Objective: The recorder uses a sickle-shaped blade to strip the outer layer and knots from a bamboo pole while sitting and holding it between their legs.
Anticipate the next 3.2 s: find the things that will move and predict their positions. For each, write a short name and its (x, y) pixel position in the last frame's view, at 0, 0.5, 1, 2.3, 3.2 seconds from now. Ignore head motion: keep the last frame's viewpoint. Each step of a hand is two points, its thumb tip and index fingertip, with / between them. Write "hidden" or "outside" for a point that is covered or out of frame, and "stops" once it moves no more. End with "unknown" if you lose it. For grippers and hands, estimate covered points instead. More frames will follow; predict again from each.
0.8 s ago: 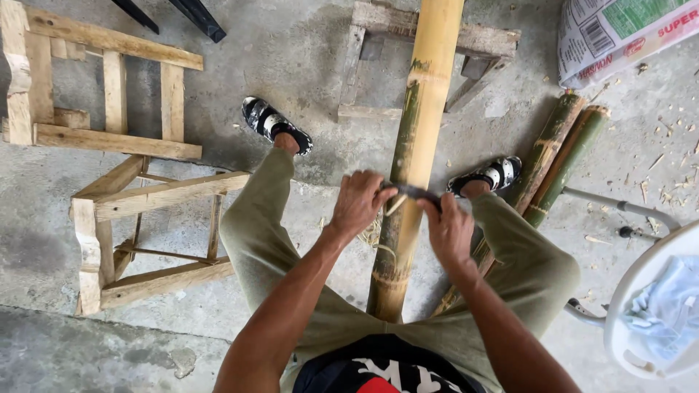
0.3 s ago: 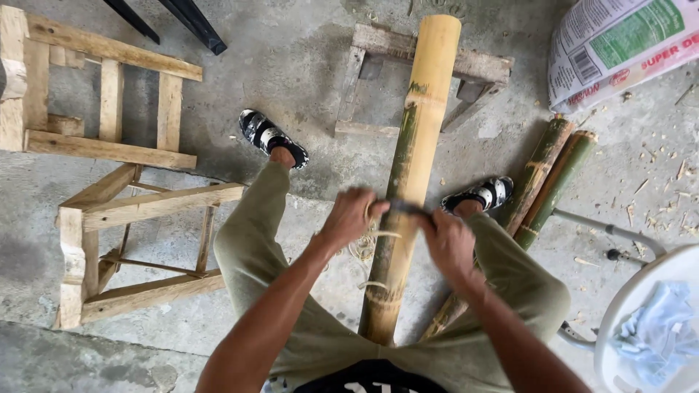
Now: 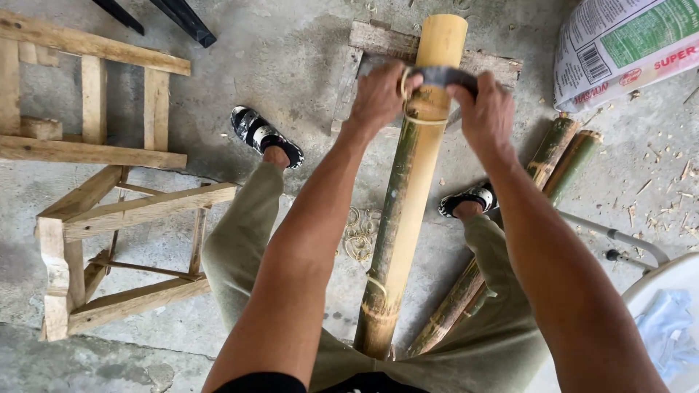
curved sickle-shaped blade: (441, 76) (439, 112) (404, 252) (429, 201) (418, 302)
left hand: (421, 74)/(404, 84) (414, 117)/(395, 122) (384, 254)/(371, 247) (408, 205)/(390, 202) (398, 311)/(379, 305)
right hand: (456, 80)/(470, 89) (448, 121)/(464, 125) (417, 264)/(430, 276) (438, 209)/(457, 217) (426, 310)/(445, 302)

